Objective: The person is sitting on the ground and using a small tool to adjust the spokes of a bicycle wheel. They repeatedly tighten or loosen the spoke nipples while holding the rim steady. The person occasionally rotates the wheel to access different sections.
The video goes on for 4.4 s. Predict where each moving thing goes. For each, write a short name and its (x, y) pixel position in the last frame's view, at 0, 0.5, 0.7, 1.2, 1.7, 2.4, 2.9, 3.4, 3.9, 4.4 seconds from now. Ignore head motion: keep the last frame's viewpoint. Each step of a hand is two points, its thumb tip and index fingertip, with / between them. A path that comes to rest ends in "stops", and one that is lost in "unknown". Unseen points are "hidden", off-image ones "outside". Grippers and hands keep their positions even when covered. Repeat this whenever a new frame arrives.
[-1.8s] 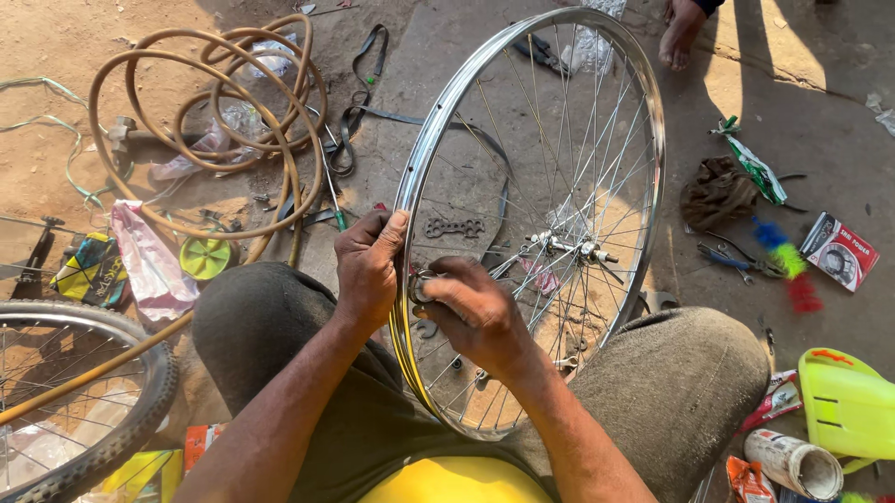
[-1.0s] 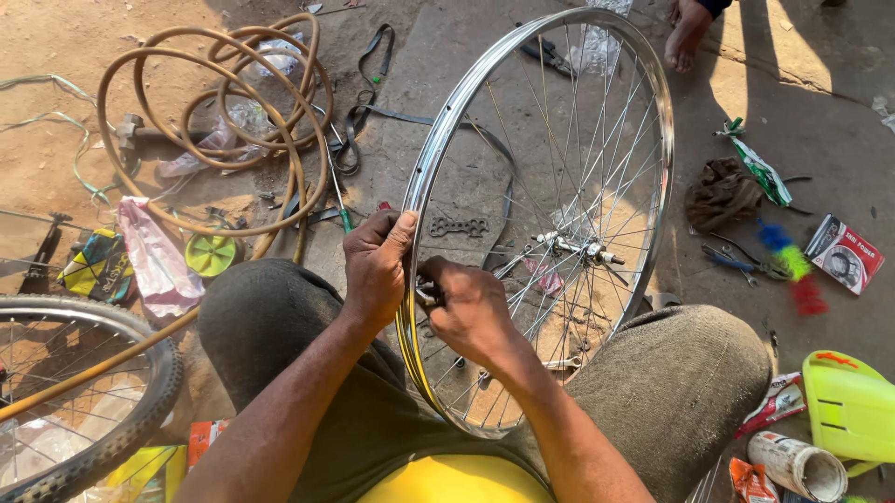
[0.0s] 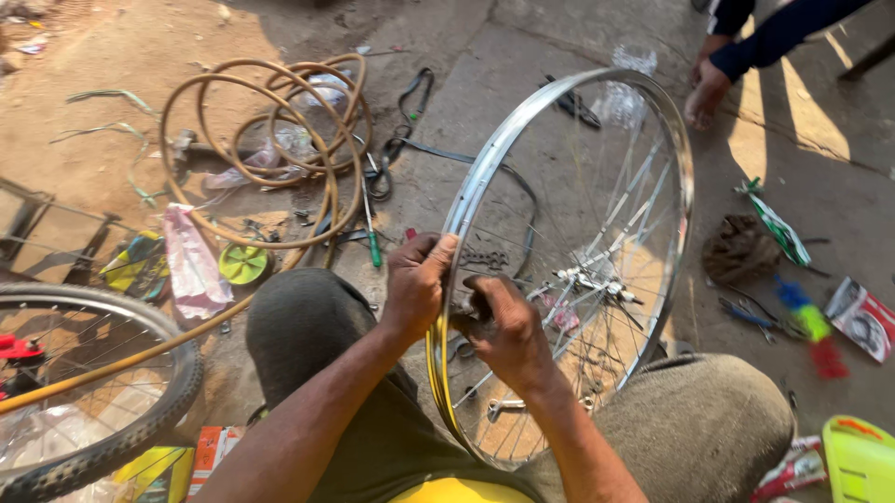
silver spoked bicycle wheel without tire: (562, 268) (558, 288) (562, 288) (556, 288) (555, 282) (556, 278) (562, 276) (565, 261) (574, 258) (574, 255)
small metal spoke wrench: (464, 310) (476, 322) (484, 322) (482, 298) (468, 294) (471, 308) (470, 307) (452, 301) (456, 296) (457, 294)
left hand: (448, 240)/(457, 262) (467, 232)/(470, 258) (468, 239)/(469, 264) (464, 240)/(466, 267) (459, 236)/(464, 260) (457, 240)/(464, 261) (456, 240)/(462, 258) (446, 236)/(456, 248) stops
right hand: (458, 315)/(468, 290) (477, 333)/(469, 313) (468, 332)/(473, 321) (484, 297)/(472, 278) (475, 299)/(464, 283) (465, 313)/(464, 296) (458, 322)/(450, 296) (461, 301)/(458, 272) (463, 313)/(440, 279) (453, 315)/(463, 307)

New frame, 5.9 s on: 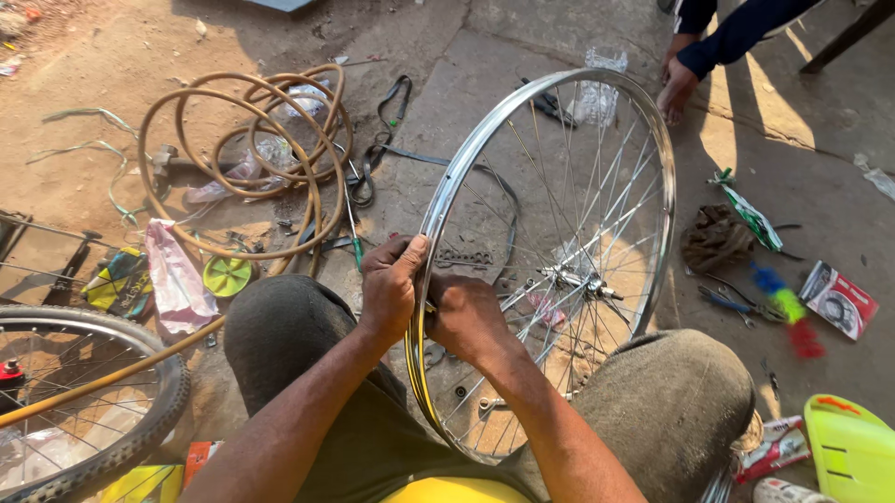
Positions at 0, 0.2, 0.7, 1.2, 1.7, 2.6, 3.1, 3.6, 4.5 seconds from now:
small metal spoke wrench: (431, 306) (436, 297) (441, 297) (437, 297) (441, 304) (455, 309) (458, 303) (447, 309) (449, 306)
left hand: (419, 239)/(433, 256) (414, 237)/(432, 252) (412, 236)/(428, 253) (414, 233)/(431, 247) (426, 244)/(438, 261) (436, 245)/(443, 263) (435, 242)/(446, 259) stops
right hand: (426, 311)/(431, 292) (442, 311)/(416, 289) (433, 301)/(435, 291) (430, 305)/(440, 280) (449, 318)/(443, 299) (447, 320)/(443, 296) (446, 313)/(439, 286) (439, 297)/(445, 295) (437, 305)/(453, 302)

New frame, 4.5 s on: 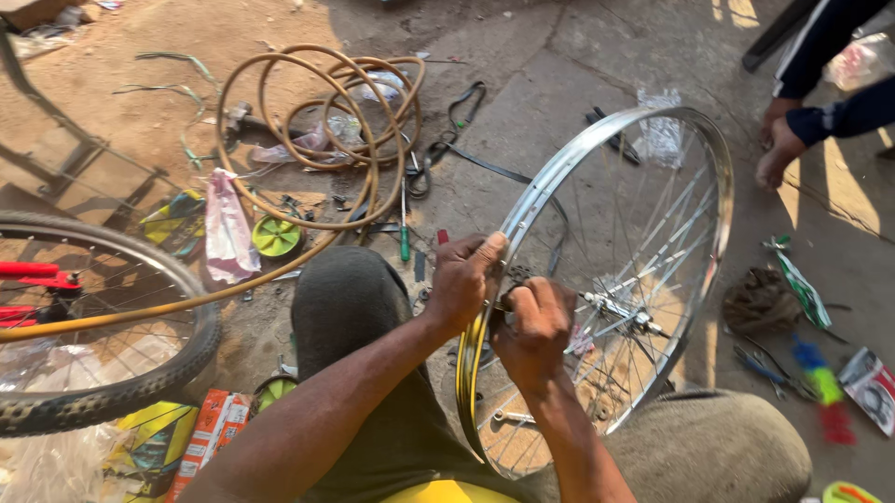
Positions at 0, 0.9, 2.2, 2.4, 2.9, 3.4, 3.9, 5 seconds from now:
silver spoked bicycle wheel without tire: (596, 292) (606, 260) (616, 265) (611, 264) (609, 270) (602, 282) (589, 285) (602, 266)
small metal spoke wrench: (503, 306) (490, 289) (491, 304) (488, 303) (487, 302) (484, 314) (504, 329) (499, 315)
left hand: (498, 235)/(506, 263) (485, 224)/(491, 239) (487, 224)/(491, 238) (487, 225)/(490, 236) (467, 208)/(492, 237) (461, 214)/(489, 240) (492, 226)/(488, 269) (488, 232)/(494, 245)
right hand: (490, 303)/(509, 303) (485, 306)/(492, 275) (488, 317)/(495, 293) (489, 317)/(493, 293) (497, 307)/(487, 288) (478, 313)/(495, 315) (506, 341)/(491, 311) (497, 325)/(495, 308)

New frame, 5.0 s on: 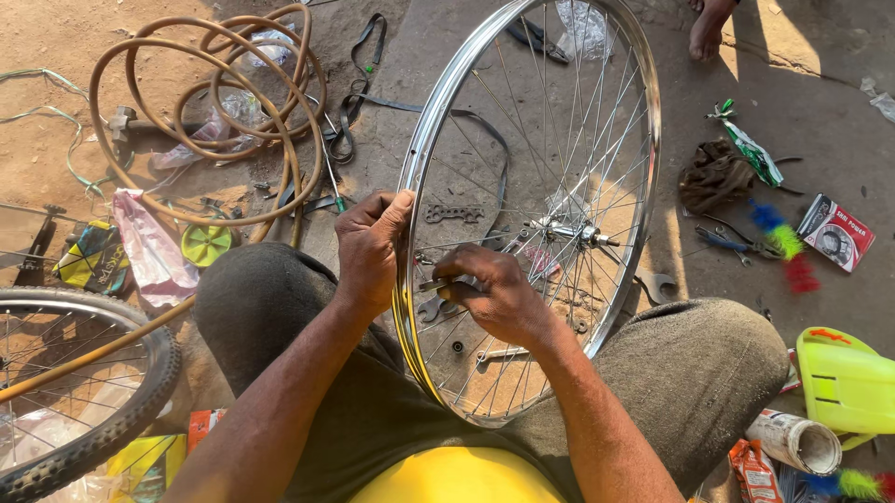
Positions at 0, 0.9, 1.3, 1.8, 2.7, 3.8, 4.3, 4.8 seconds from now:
small metal spoke wrench: (438, 285) (423, 288) (429, 291) (438, 295) (431, 291) (424, 290) (454, 263) (428, 252)
right hand: (438, 296)/(431, 278) (417, 315)/(414, 294) (428, 321)/(412, 284) (419, 293)/(422, 280) (423, 301)/(428, 275) (416, 285)/(434, 294) (451, 272)/(456, 258) (436, 263)/(426, 247)

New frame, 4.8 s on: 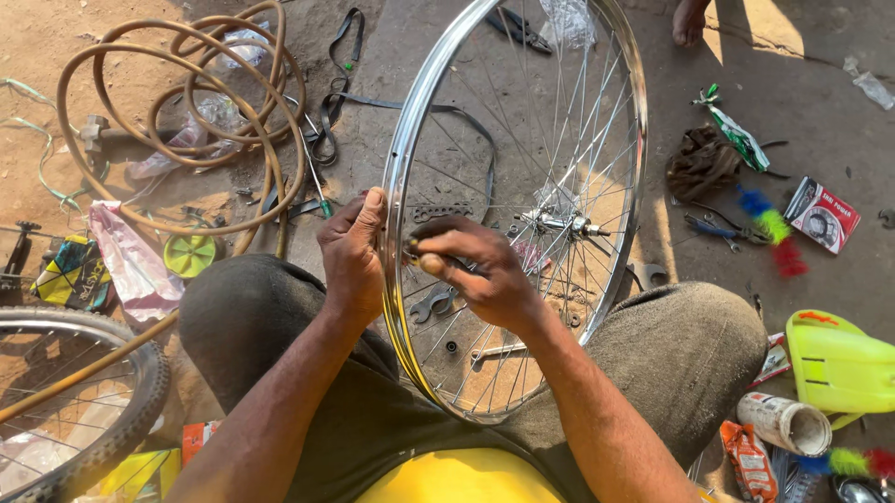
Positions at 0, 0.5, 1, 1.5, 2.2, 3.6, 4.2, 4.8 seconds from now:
silver spoked bicycle wheel without tire: (517, 197) (500, 209) (495, 212) (509, 198) (518, 204) (528, 202) (523, 208) (522, 208)
small metal spoke wrench: (413, 251) (433, 259) (434, 260) (414, 258) (413, 262) stops
left hand: (371, 199)/(397, 208) (366, 201)/(405, 233) (370, 197)/(400, 237) (393, 202)/(410, 206) (387, 203)/(401, 212) stops
right hand: (420, 263)/(410, 247) (428, 283)/(422, 262) (434, 277)/(436, 260) (414, 283)/(423, 264) (415, 289)/(416, 273) (415, 265)/(420, 241) (402, 254)/(412, 251) (409, 260)/(411, 237)

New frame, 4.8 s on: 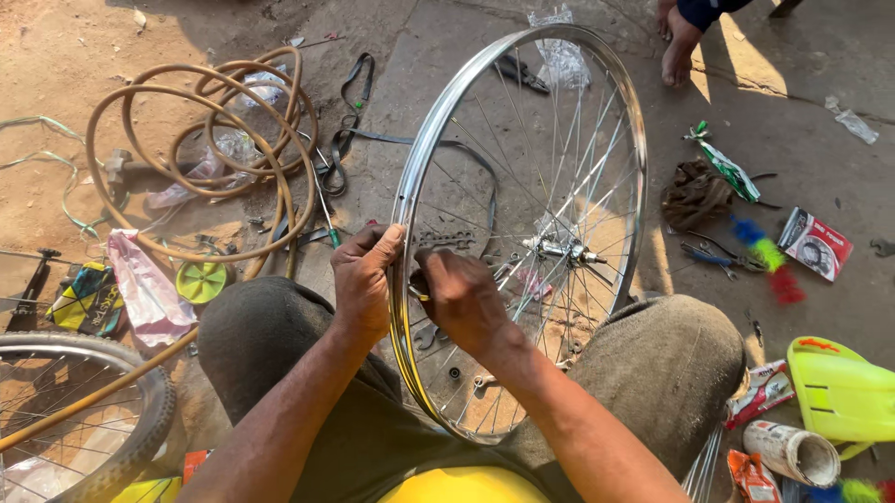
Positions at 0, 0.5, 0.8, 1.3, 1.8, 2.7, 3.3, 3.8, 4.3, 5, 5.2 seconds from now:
silver spoked bicycle wheel without tire: (520, 232) (524, 240) (520, 240) (517, 238) (523, 233) (525, 226) (516, 245) (520, 251) (512, 265) (508, 278) (512, 280)
small metal spoke wrench: (420, 289) (432, 294) (428, 291) (420, 293) (422, 291) (426, 240) (441, 270) (439, 267) (440, 266) (438, 273) (452, 270)
left hand: (394, 231)/(405, 236) (404, 236)/(414, 241) (402, 236)/(415, 242) (399, 232)/(410, 232) (400, 232)/(413, 234) (398, 233)/(408, 214) (412, 252)/(427, 231) (417, 252)/(429, 229) (411, 254)/(423, 230) (419, 257)/(433, 239) (424, 257)/(438, 240)
right hand: (415, 281)/(417, 259) (421, 282)/(431, 274) (417, 301)/(422, 298) (424, 288)/(422, 263) (417, 277)/(427, 275) (429, 250)/(420, 232) (434, 281)/(428, 256) (422, 276)/(420, 250) (435, 278)/(419, 256) (436, 289)/(437, 268) (439, 279)/(436, 274)

